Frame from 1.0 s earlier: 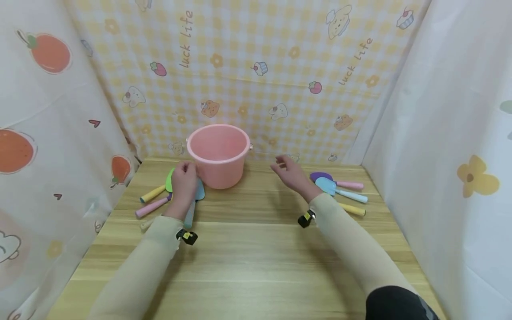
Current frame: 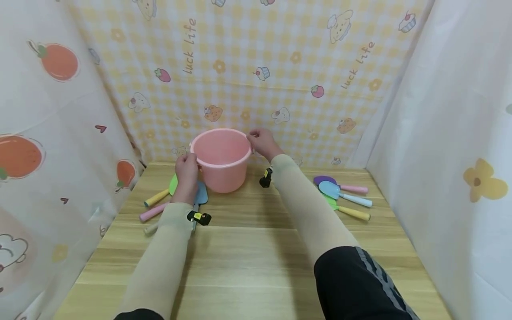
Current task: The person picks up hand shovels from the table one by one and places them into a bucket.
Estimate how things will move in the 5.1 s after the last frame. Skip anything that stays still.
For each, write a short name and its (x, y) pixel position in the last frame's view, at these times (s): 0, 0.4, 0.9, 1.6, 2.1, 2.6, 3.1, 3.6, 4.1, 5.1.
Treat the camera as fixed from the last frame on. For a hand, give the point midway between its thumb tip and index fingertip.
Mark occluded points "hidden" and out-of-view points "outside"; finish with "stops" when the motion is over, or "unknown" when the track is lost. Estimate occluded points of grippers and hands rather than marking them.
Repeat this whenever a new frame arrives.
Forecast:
pink plastic bucket: (222, 160) (224, 159) (238, 157) (257, 172) (262, 185) (263, 193) stops
left hand: (190, 156) (192, 154) (207, 150) (225, 160) (228, 168) (229, 175) (229, 171) stops
right hand: (244, 135) (245, 139) (262, 140) (285, 155) (291, 170) (291, 178) (292, 179) (293, 179) (320, 181) (339, 208)

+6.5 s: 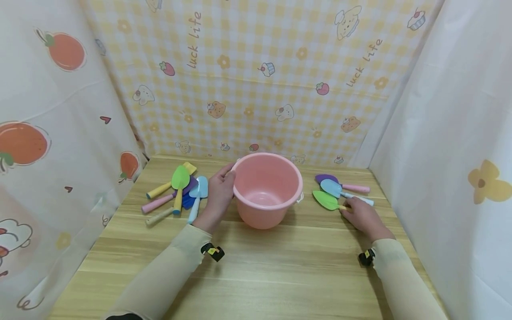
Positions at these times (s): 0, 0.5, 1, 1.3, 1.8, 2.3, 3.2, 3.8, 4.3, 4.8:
green shovel with yellow handle: (336, 205) (334, 202) (332, 192) (332, 185) (328, 177) (320, 170) (289, 174) (272, 180) (266, 187) (265, 192)
right hand: (340, 211) (338, 208) (337, 198) (337, 191) (333, 182) (325, 176) (293, 178) (279, 184) (272, 190) (270, 192)

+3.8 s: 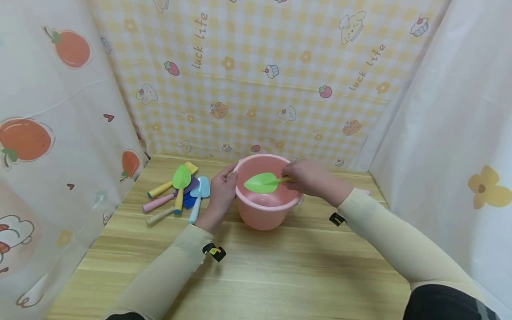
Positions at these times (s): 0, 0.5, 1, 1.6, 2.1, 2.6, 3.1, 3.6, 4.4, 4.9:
green shovel with yellow handle: (276, 181) (269, 188) (268, 192) (267, 194) (266, 196) (267, 197) stops
right hand: (281, 186) (274, 191) (272, 193) (271, 195) (267, 197) (268, 198) (270, 198) (268, 191) (329, 170) (345, 190)

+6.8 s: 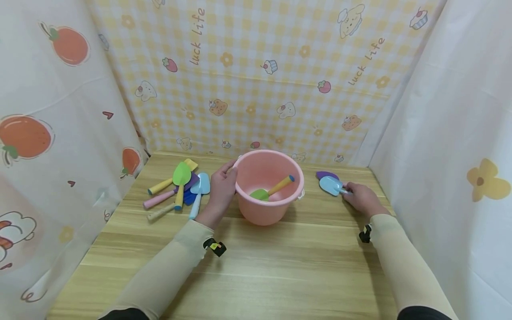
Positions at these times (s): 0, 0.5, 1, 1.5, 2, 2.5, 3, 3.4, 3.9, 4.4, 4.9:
light blue shovel: (340, 189) (340, 188) (339, 184) (337, 180) (331, 172) (323, 165) (310, 161) (297, 166) (282, 172) (272, 177) (267, 180)
right hand: (343, 194) (341, 193) (340, 189) (338, 186) (333, 178) (327, 172) (315, 169) (302, 174) (289, 180) (277, 183) (272, 186)

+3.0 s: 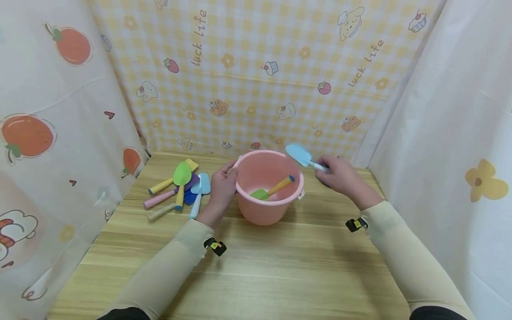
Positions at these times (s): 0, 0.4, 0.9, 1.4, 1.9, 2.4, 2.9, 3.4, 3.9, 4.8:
light blue shovel: (310, 162) (297, 166) (282, 172) (272, 177) (267, 180) (262, 187) (258, 191) (257, 193) stops
right hand: (315, 170) (302, 174) (289, 180) (277, 183) (272, 186) (271, 191) (266, 193) stops

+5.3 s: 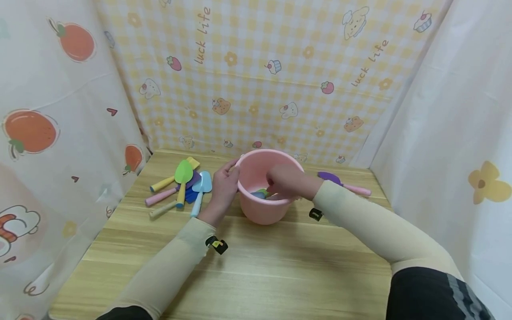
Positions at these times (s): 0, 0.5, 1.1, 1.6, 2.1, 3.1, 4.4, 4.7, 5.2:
purple shovel with pink handle: (341, 184) (341, 184) (341, 184) (340, 183) (340, 183) (340, 182) (322, 160) (313, 155) (291, 156)
right hand: (268, 190) (311, 156) (343, 177) (341, 186) (340, 186) (340, 187) (325, 165) (316, 162) (297, 160)

